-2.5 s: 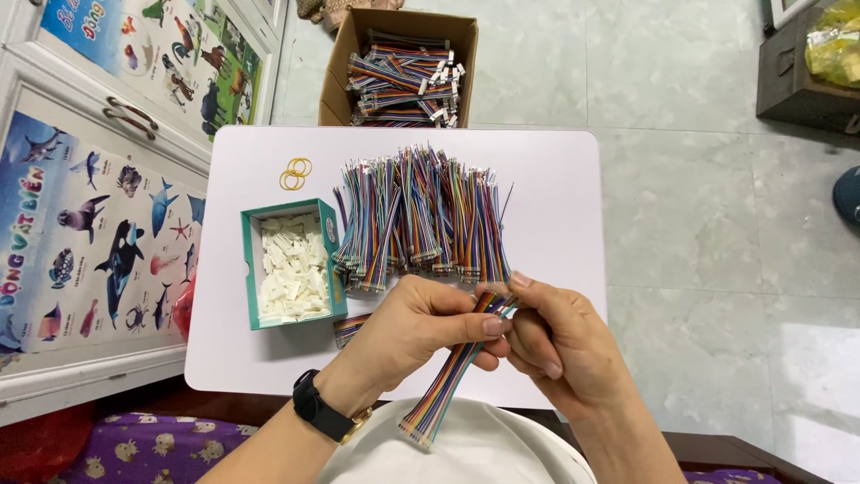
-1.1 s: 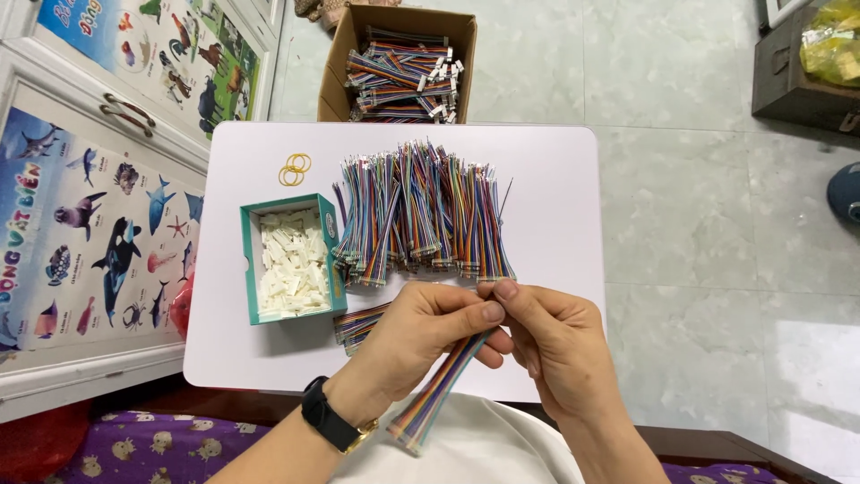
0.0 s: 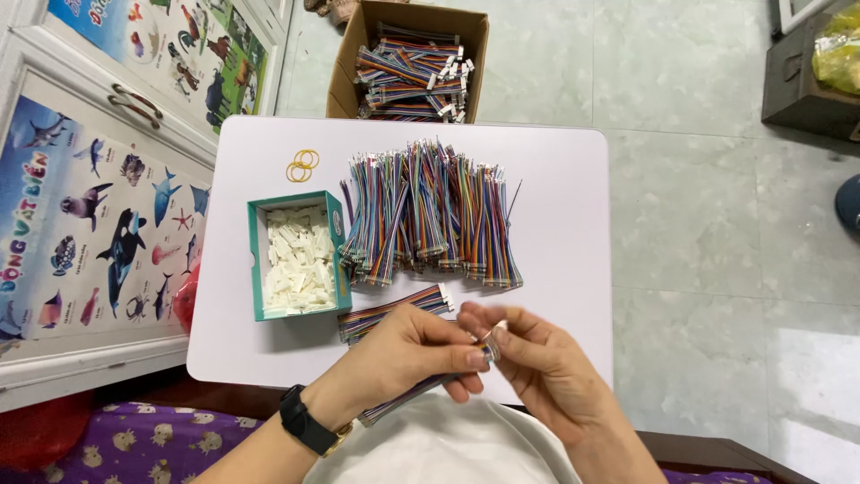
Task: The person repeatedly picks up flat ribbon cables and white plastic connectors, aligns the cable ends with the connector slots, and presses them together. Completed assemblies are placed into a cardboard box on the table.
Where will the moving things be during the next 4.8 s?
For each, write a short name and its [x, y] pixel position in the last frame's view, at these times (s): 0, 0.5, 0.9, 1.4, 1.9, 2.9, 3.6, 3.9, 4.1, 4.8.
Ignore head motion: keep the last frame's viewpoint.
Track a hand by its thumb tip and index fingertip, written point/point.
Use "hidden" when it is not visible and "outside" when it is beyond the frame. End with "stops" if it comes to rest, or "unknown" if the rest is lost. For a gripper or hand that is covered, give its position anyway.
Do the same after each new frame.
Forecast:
rainbow ribbon cable: [425, 386] [423, 390] [410, 385] [403, 376] [401, 364] [403, 360] [399, 335] [410, 302] [409, 304] hidden
white plastic connector: [499, 329] [491, 351] [488, 343] [492, 351] [491, 345] [486, 332] [479, 314] [485, 294] [483, 293] hidden
left hand: [476, 359]/[485, 366] [483, 374]/[486, 385] [474, 368]/[477, 381] [471, 363]/[469, 379] [470, 356]/[467, 366] [473, 352]/[468, 361] [470, 328]/[459, 346] [464, 306]/[456, 325] [467, 308]/[464, 331] [423, 322]/[433, 317]
right hand: [497, 341]/[491, 312] [489, 335]/[473, 326] [502, 357]/[480, 338] [508, 358]/[484, 340] [502, 348]/[488, 337] [492, 340]/[484, 331] [478, 326]/[476, 315] [486, 300]/[483, 287] [490, 297]/[484, 289] [414, 266]/[402, 259]

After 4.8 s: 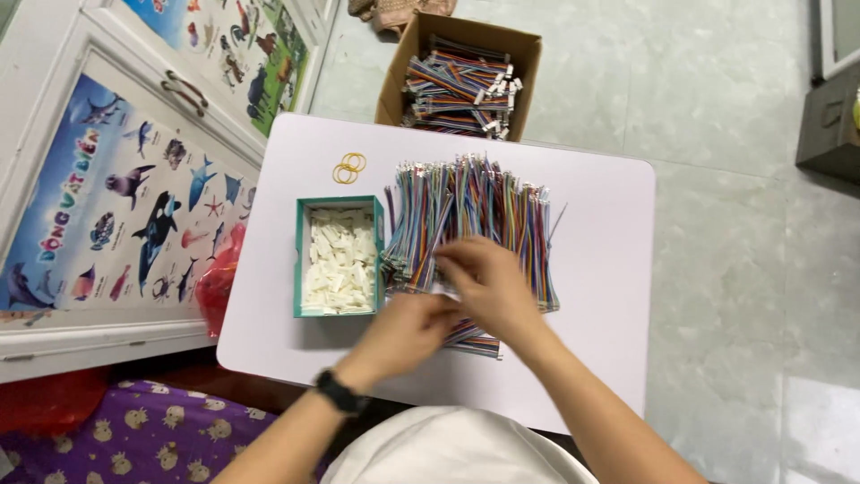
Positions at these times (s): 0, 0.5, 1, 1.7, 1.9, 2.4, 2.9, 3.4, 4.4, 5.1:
rainbow ribbon cable: hidden hidden hidden [424, 231] [425, 212] [437, 205] [444, 221] [448, 290] [457, 343] [446, 338]
handful of white plastic connectors: hidden hidden hidden [485, 244] [483, 250] [474, 295] [491, 332] [510, 387] [535, 339] [522, 326]
left hand: [447, 322]/[455, 319] [286, 249]/[299, 244] [281, 251]/[294, 248] [407, 260]/[419, 247] [402, 224]/[413, 209] [424, 245]/[428, 209] [462, 272]/[460, 288] [436, 222]/[454, 221] [498, 310]/[492, 317] [489, 303]/[487, 309]
right hand: [445, 266]/[434, 259] [305, 331]/[327, 305] [302, 277]/[323, 288] [491, 205]/[478, 214] [494, 211]/[480, 214] [453, 239]/[443, 252] [452, 303]/[460, 314] [462, 361]/[471, 374] [514, 274]/[495, 290] [503, 276]/[493, 296]

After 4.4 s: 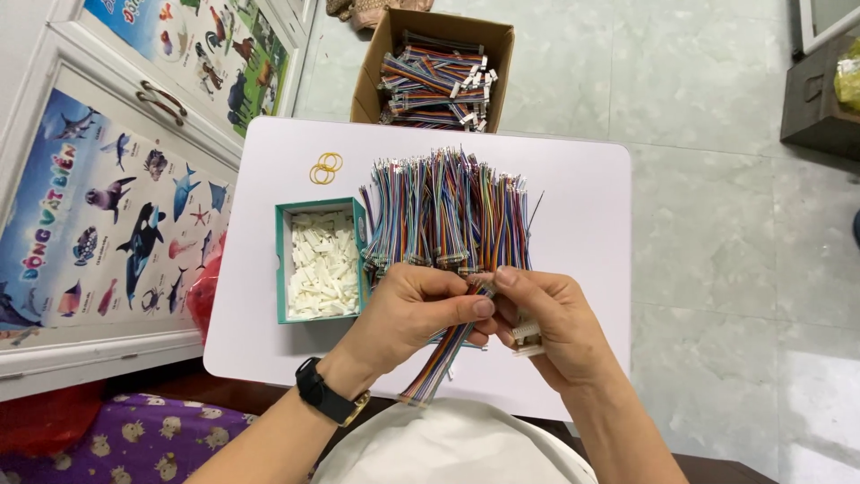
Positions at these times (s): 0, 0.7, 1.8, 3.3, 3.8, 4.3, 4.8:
rainbow ribbon cable: [450, 344] [439, 340] [415, 347] [401, 344] [404, 342] [414, 333] [424, 311]
handful of white plastic connectors: [528, 336] [515, 324] [507, 327] [523, 336] [524, 326] [524, 321] [525, 316]
white plastic connector: hidden hidden [491, 298] [477, 319] [480, 314] [481, 320] [487, 302]
left hand: [488, 309]/[482, 317] [479, 303]/[478, 309] [461, 305]/[468, 304] [457, 334]/[463, 337] [466, 331]/[466, 333] [463, 327]/[467, 340] [469, 313]/[461, 328]
right hand: [504, 272]/[486, 289] [494, 274]/[485, 296] [507, 294]/[484, 278] [492, 323]/[481, 307] [484, 319]/[484, 308] [480, 326]/[480, 312] [489, 309]/[487, 298]

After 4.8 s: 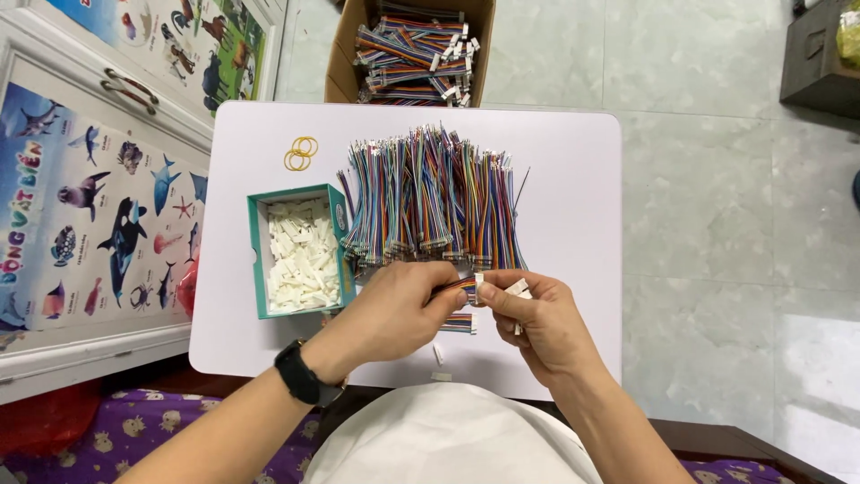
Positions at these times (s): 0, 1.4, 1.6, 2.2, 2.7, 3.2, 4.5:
rainbow ribbon cable: hidden hidden hidden hidden [502, 265] [494, 200] [468, 226]
handful of white plastic connectors: [519, 298] [516, 309] [512, 307] [547, 325] [540, 323] [536, 321] [530, 321]
left hand: [459, 298]/[452, 314] [452, 313]/[449, 323] [463, 309]/[462, 319] [467, 285]/[459, 282] [490, 262]/[490, 272] [504, 275]/[504, 278] [490, 272]/[499, 279]
right hand: [480, 292]/[479, 281] [483, 307]/[479, 298] [480, 301]/[479, 294] [535, 275]/[526, 288] [522, 261]/[512, 273] [493, 279]/[492, 283] [491, 297]/[495, 309]

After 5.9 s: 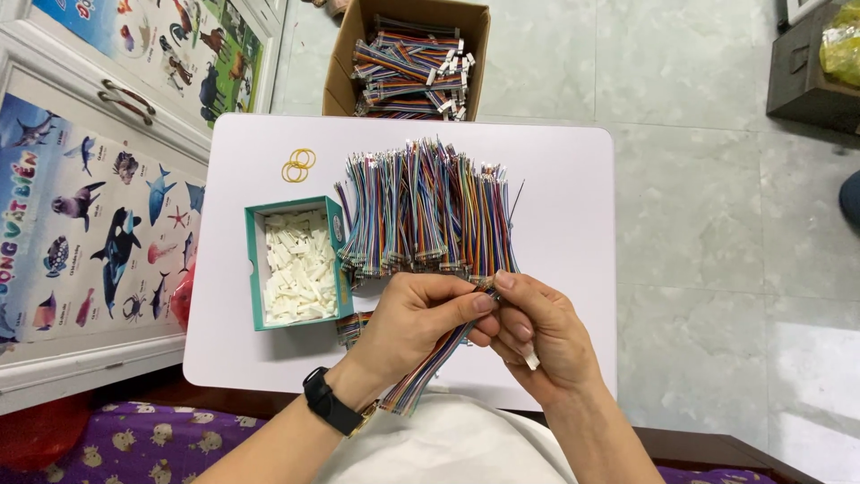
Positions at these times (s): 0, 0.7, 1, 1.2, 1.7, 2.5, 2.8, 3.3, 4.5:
rainbow ribbon cable: [438, 354] [419, 353] [416, 335] [410, 347] [408, 351] [397, 350] [397, 345] [397, 357] [409, 337]
handful of white plastic connectors: [531, 355] [517, 353] [518, 326] [520, 347] [528, 345] [533, 358] [539, 361] [531, 330] [532, 333]
white plastic connector: hidden hidden [490, 290] [478, 310] [478, 327] [482, 325] [479, 326] [479, 317] [479, 309]
left hand: [482, 303]/[493, 308] [474, 301]/[481, 309] [459, 294]/[467, 298] [463, 319]/[471, 326] [469, 346]/[472, 353] [461, 344]/[458, 358] [459, 342]/[455, 354] [464, 337]/[466, 351] [464, 314]/[462, 336]
right hand: [508, 277]/[509, 309] [515, 271]/[484, 283] [510, 289]/[483, 277] [494, 305]/[475, 305] [487, 331]/[478, 326] [494, 329]/[477, 320] [489, 330]/[479, 323] [486, 329]/[482, 319] [487, 319]/[483, 310]

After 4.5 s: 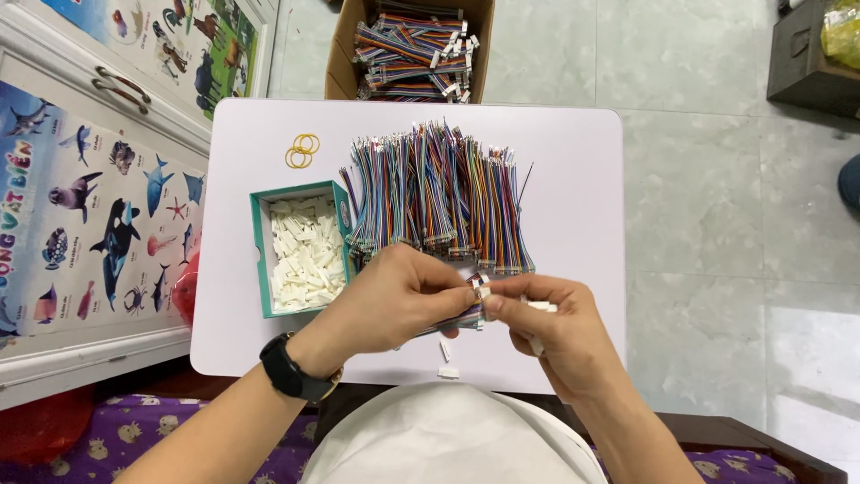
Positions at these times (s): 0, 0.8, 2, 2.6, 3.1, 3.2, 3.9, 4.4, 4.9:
rainbow ribbon cable: [414, 324] [411, 317] [431, 312] hidden hidden hidden hidden hidden hidden
rainbow ribbon cable: hidden hidden hidden [453, 214] [456, 213] [450, 216] [466, 227] [445, 261] [443, 333]
handful of white plastic connectors: [539, 320] [530, 309] [533, 332] [525, 337] [517, 342] hidden hidden hidden [540, 320]
left hand: [469, 300]/[468, 323] [464, 299]/[467, 307] [444, 248]/[438, 225] [459, 238]/[460, 239] [471, 280]/[486, 284] [472, 270]/[482, 277] [479, 285]/[493, 287] [452, 214]/[463, 230] [490, 292]/[493, 299]
right hand: [493, 306]/[489, 297] [485, 309]/[482, 300] [519, 269]/[502, 283] [467, 227]/[464, 247] [471, 284]/[470, 306] [467, 293]/[468, 318] [475, 310]/[482, 334] [483, 327]/[469, 331] [513, 254]/[519, 296]

